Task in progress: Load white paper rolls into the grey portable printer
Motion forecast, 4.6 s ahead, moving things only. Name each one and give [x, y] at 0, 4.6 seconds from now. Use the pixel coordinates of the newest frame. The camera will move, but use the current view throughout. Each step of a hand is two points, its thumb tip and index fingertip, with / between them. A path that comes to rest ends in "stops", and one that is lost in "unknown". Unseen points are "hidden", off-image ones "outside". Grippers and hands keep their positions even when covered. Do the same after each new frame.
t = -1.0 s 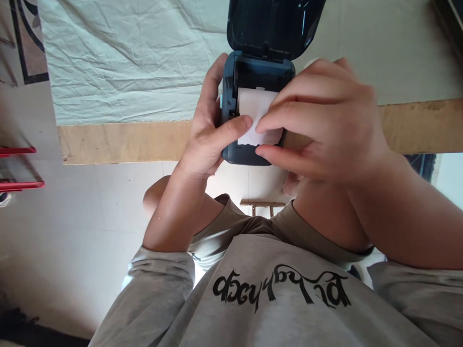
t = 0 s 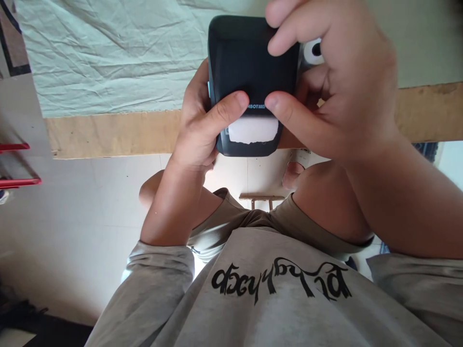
thick white paper roll with narrow core: [313, 52] [308, 74]
left hand: [257, 73]/[238, 65] [192, 39]/[245, 39]
right hand: [279, 98]/[269, 54] [305, 98]/[291, 47]

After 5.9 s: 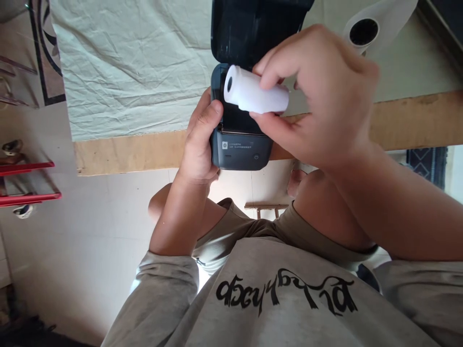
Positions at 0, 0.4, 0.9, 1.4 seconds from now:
thick white paper roll with narrow core: [256, 92] [245, 124] [248, 126] hidden
left hand: [195, 93]/[240, 96] [217, 134]/[222, 73] [240, 146]/[224, 67] [229, 135]/[220, 67]
right hand: [265, 106]/[261, 90] [258, 145]/[257, 144] unknown

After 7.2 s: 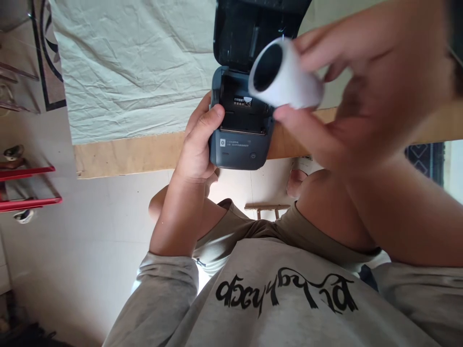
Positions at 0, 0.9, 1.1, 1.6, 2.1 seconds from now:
thin white paper roll with wide core: [287, 77] [245, 125] [244, 125] hidden hidden
left hand: [215, 94]/[237, 99] [238, 128]/[229, 75] [238, 133]/[226, 76] [225, 105]/[238, 104] [224, 102]/[232, 100]
right hand: [265, 108]/[273, 73] [293, 86]/[310, 26] [312, 60]/outside [248, 128]/[255, 82] [247, 122]/[255, 77]

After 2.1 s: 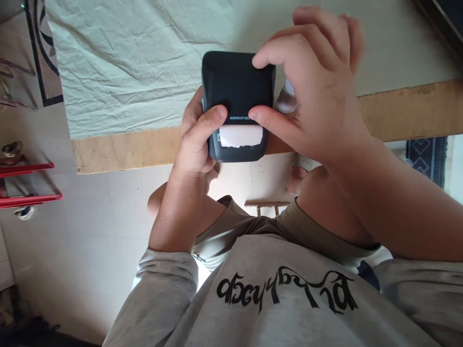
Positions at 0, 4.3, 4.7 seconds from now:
thick white paper roll with narrow core: [287, 97] [295, 89] [298, 42]
left hand: [225, 91]/[233, 90] [201, 90]/[231, 77] [204, 89]/[237, 89]
right hand: [248, 113]/[257, 66] [280, 110]/[278, 78] [291, 90]/[294, 25]

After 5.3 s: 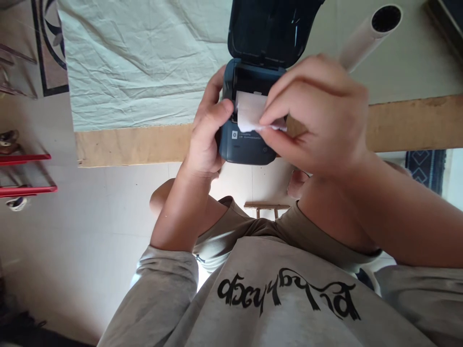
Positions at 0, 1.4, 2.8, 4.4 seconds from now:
grey portable printer: [253, 110] [252, 108] [258, 112] [252, 98]
left hand: [220, 96]/[239, 76] [230, 96]/[249, 92] [252, 102]/[249, 98] [245, 106]/[255, 81]
right hand: [265, 123]/[262, 125] [260, 113]/[261, 58] [280, 88]/[274, 69] [276, 94]/[265, 76]

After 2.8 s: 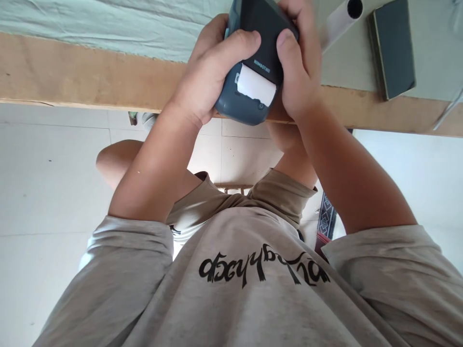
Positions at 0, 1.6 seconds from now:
grey portable printer: [253, 60] [252, 40]
left hand: [254, 40]/[248, 41] [248, 42]/[256, 22]

